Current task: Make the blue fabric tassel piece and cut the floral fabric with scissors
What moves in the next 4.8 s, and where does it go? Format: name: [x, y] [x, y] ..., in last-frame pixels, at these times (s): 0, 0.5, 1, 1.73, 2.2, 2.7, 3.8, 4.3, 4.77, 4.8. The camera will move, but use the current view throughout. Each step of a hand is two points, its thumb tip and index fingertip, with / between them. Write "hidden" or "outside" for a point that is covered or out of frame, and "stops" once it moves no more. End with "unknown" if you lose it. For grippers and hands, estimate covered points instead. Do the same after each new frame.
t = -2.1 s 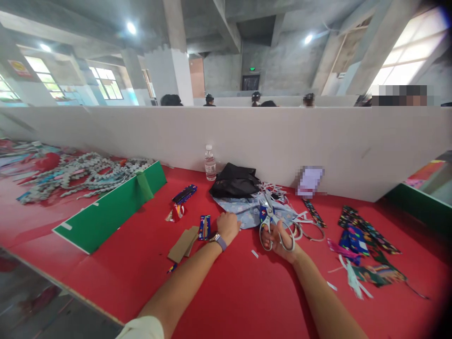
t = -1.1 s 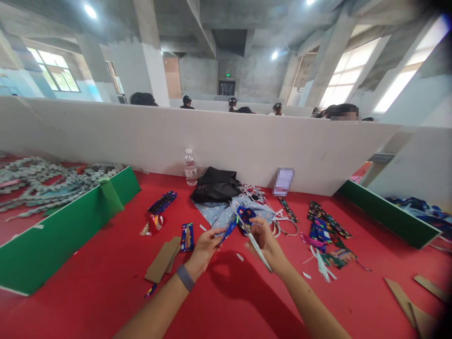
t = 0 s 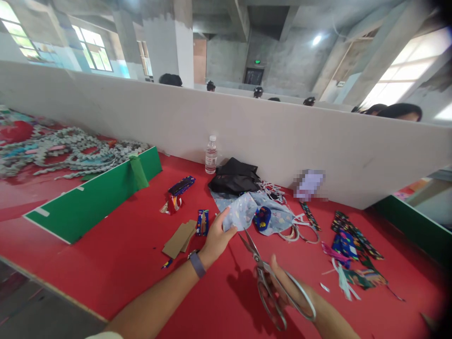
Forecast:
large scissors with white handles: [264, 269] [255, 262] [255, 263] [252, 231] [269, 251] [260, 251] [260, 248] stops
light blue floral fabric: [249, 210] [250, 212] [250, 214] [252, 212] [256, 220] stops
blue fabric piece with red tassel: [203, 222] [203, 222] [208, 225] [221, 233] [239, 250] [235, 245] [235, 250] [239, 255] stops
left hand: [235, 227]/[230, 208] [225, 217]/[222, 205] [210, 222]/[204, 214] [222, 228]/[215, 223] [237, 229]/[230, 229] [221, 215]/[221, 208] [230, 265]/[235, 240] [237, 267]/[236, 246] stops
right hand: [269, 254]/[255, 278] [261, 247]/[246, 269] [257, 247]/[244, 269] [246, 227]/[244, 217] [261, 249]/[260, 244] [256, 252]/[255, 244] stops

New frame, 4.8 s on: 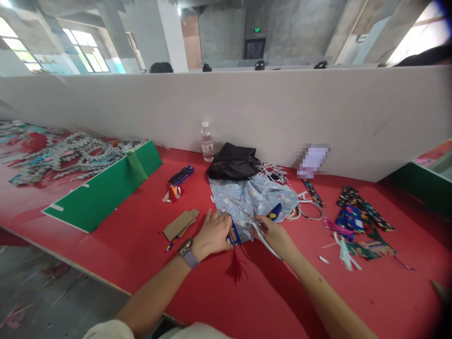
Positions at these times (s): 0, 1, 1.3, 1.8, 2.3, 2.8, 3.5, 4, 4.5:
large scissors with white handles: [254, 226] [255, 225] [255, 224] [255, 225] [255, 225] [255, 225] [255, 225] [268, 235] [284, 295]
left hand: [232, 245]/[231, 227] [232, 253]/[228, 228] [224, 245]/[221, 225] [230, 248]/[229, 223] [230, 249]/[228, 224] [230, 252]/[228, 226] [234, 247]/[229, 229] stops
right hand: [253, 230]/[253, 224] [253, 230]/[253, 223] [253, 230]/[253, 223] [253, 230]/[253, 223] [253, 230]/[253, 223] [253, 230]/[253, 223] [253, 230]/[253, 223] [258, 237]/[258, 236] [273, 278]/[281, 304]

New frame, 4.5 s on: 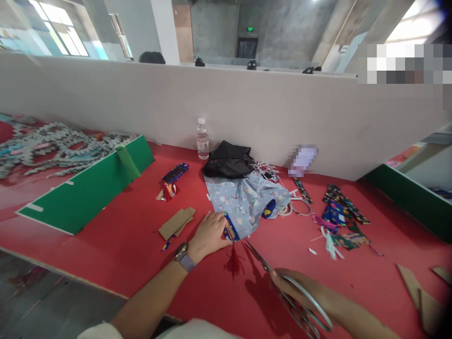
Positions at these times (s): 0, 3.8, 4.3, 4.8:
large scissors with white handles: [281, 285] [276, 277] [258, 262] [255, 250]
blue fabric piece with red tassel: [230, 229] [211, 214] stops
left hand: [231, 243]/[227, 228] [235, 218]/[239, 227] [238, 216]/[233, 213] [236, 215]/[234, 211]
right hand: [271, 270]/[278, 294] [270, 259]/[268, 285] [254, 257]/[248, 258] [258, 239]/[244, 257]

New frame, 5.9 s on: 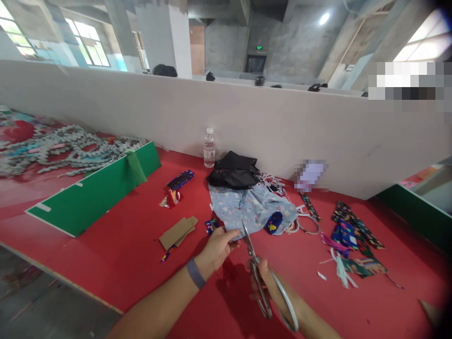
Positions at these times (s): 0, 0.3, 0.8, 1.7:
large scissors with white handles: [258, 267] [257, 262] [259, 244] [255, 250]
left hand: [241, 232]/[240, 229] [240, 228]/[239, 226] [243, 212]/[241, 211] [241, 215]/[240, 214]
right hand: [262, 257]/[244, 271] [261, 251]/[246, 268] [264, 234]/[250, 250] [258, 242]/[248, 256]

